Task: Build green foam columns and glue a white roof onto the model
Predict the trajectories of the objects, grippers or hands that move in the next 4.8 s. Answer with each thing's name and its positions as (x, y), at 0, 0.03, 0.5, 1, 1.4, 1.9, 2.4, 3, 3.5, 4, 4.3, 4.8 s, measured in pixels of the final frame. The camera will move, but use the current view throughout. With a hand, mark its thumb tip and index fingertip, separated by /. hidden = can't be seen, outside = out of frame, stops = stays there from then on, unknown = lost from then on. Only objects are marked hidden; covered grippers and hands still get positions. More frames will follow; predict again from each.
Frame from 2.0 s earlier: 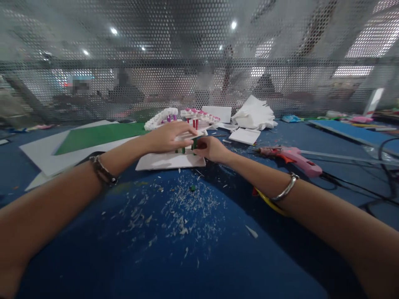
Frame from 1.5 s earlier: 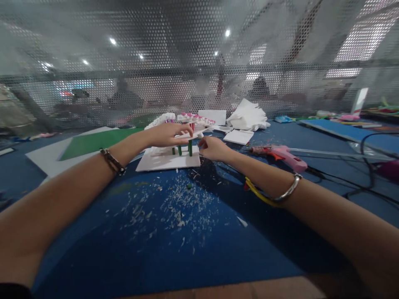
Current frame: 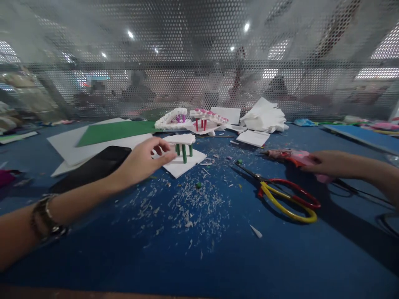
green foam column: (185, 154) (185, 154) (186, 157) (197, 186) (204, 192) (205, 188) (205, 189) (206, 188) (201, 184) (207, 136) (212, 138) (212, 139)
pink hot glue gun: (299, 160) (299, 160) (299, 160) (296, 138) (254, 156) (249, 159) (249, 161) (250, 160) (262, 149) (266, 150) stops
left hand: (178, 152)/(171, 149) (179, 155)/(172, 153) (190, 154)/(189, 160) (207, 182)/(193, 198) (212, 201)/(204, 204) (213, 197)/(200, 204) (213, 196)/(200, 203) (210, 194)/(204, 202) (208, 181)/(203, 194) (209, 124)/(210, 138) (213, 126)/(213, 139) (211, 127)/(215, 138)
right hand: (297, 169)/(313, 168) (297, 169)/(314, 168) (295, 171)/(311, 173) (285, 152)/(296, 156) (257, 175)/(269, 168) (257, 178)/(257, 168) (259, 176)/(255, 164) (259, 175)/(255, 167) (264, 165)/(276, 168) (262, 167)/(275, 173) (264, 166)/(282, 174) (266, 166)/(282, 174)

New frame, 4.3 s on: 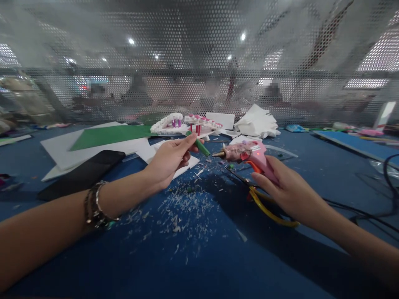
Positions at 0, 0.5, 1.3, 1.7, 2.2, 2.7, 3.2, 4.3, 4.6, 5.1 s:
white foam staircase model with green columns: (173, 159) (173, 159) (173, 159) (173, 159) (173, 159) (173, 159) (160, 158) stops
green foam column: (199, 145) (200, 145) (200, 145) (200, 144) (175, 144) (158, 153) (159, 158) (168, 157) stops
pink hot glue gun: (251, 155) (250, 154) (250, 154) (251, 154) (288, 149) (286, 161) (288, 167) stops
left hand: (201, 133)/(202, 145) (199, 134)/(204, 144) (201, 133)/(205, 145) (201, 131)/(205, 144) (180, 140)/(176, 152) (164, 151)/(163, 159) (165, 156)/(158, 167) (173, 154)/(169, 163) stops
right hand: (250, 171)/(267, 179) (252, 172)/(267, 179) (254, 172)/(269, 179) (256, 171)/(269, 178) (281, 158)/(293, 164) (276, 158)/(291, 165) (179, 153)/(172, 144) (182, 147)/(175, 147) (183, 147)/(176, 147) (184, 149)/(169, 143)

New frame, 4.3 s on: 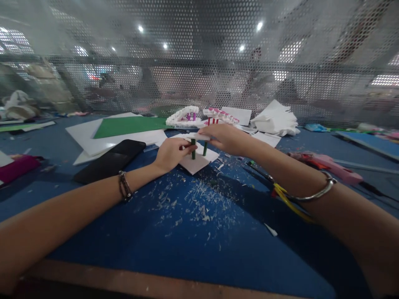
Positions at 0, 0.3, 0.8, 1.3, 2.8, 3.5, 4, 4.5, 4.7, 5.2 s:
left hand: (197, 147)/(192, 155) (196, 149)/(193, 155) (195, 148)/(191, 157) (195, 149)/(193, 154) (194, 151)/(192, 154) (189, 149)/(184, 154) (175, 137)/(177, 147) (179, 148)/(188, 137) (179, 153)/(189, 137) (180, 152)/(192, 134)
right hand: (207, 140)/(198, 140) (208, 141)/(199, 140) (208, 142)/(193, 136) (209, 142)/(193, 138) (207, 141)/(192, 140) (207, 144)/(186, 140) (208, 142)/(186, 140) (206, 147)/(187, 140) (207, 150)/(190, 139) (210, 147)/(190, 138)

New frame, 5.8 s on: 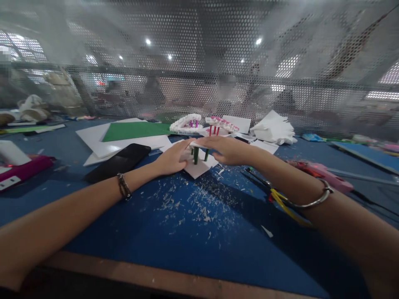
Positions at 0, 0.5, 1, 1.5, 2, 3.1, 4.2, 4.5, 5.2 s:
white foam staircase model with green columns: (194, 156) (193, 155) (194, 159) (192, 157) (204, 129) (211, 151) (210, 170) stops
green foam column: (196, 155) (196, 155) (198, 162) (186, 158) (198, 124) (206, 146) hidden hidden hidden
left hand: (185, 161)/(196, 141) (176, 154)/(175, 141) (179, 153)/(174, 140) (176, 142)/(180, 137) (174, 134)/(182, 139) (191, 158)/(193, 150) (204, 174)/(202, 175) stops
right hand: (214, 154)/(194, 144) (224, 153)/(210, 139) (219, 172)/(208, 159) (209, 157)/(212, 159) (210, 142)/(213, 143) (227, 164)/(231, 166) (225, 178)/(223, 180) stops

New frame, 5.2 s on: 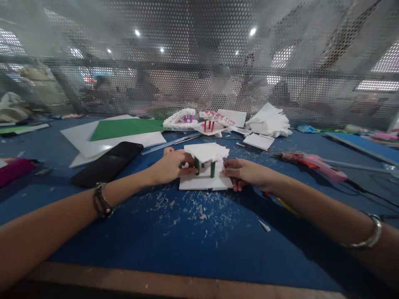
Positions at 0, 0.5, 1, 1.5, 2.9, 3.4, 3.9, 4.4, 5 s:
left hand: (197, 170)/(195, 172) (182, 176)/(193, 177) (183, 176)/(193, 177) (185, 172)/(182, 170) (186, 179)/(208, 159) (193, 160)/(194, 159) (203, 169)/(199, 168) (203, 169)/(203, 171) (207, 171)/(204, 171)
right hand: (221, 173)/(220, 175) (220, 173)/(219, 175) (221, 173)/(220, 176) (220, 172)/(219, 175) (228, 171)/(221, 171) (227, 174)/(221, 173) stops

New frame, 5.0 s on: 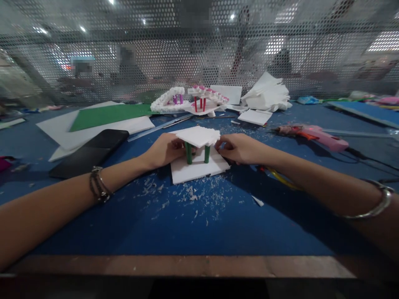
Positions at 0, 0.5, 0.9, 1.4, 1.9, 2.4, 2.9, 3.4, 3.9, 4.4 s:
white foam staircase model with green columns: (199, 153) (199, 152) (199, 153) (198, 153) (200, 150) (194, 148) (191, 145) (191, 145) (195, 146) (199, 150)
left hand: (197, 151)/(195, 153) (196, 151)/(194, 154) (194, 149)/(193, 152) (178, 149)/(184, 147) (184, 171)/(191, 167) (182, 185)/(196, 186) (179, 185)/(193, 190) (178, 183)/(192, 191) (194, 155)/(199, 154) (211, 147)/(210, 152)
right hand: (221, 154)/(215, 152) (220, 153)/(214, 152) (220, 153)/(214, 152) (229, 142)/(221, 144) (238, 137)/(217, 129) (227, 92)/(210, 115) (213, 138)/(203, 131) (218, 146)/(206, 129) (225, 140)/(207, 137) (223, 139)/(206, 140)

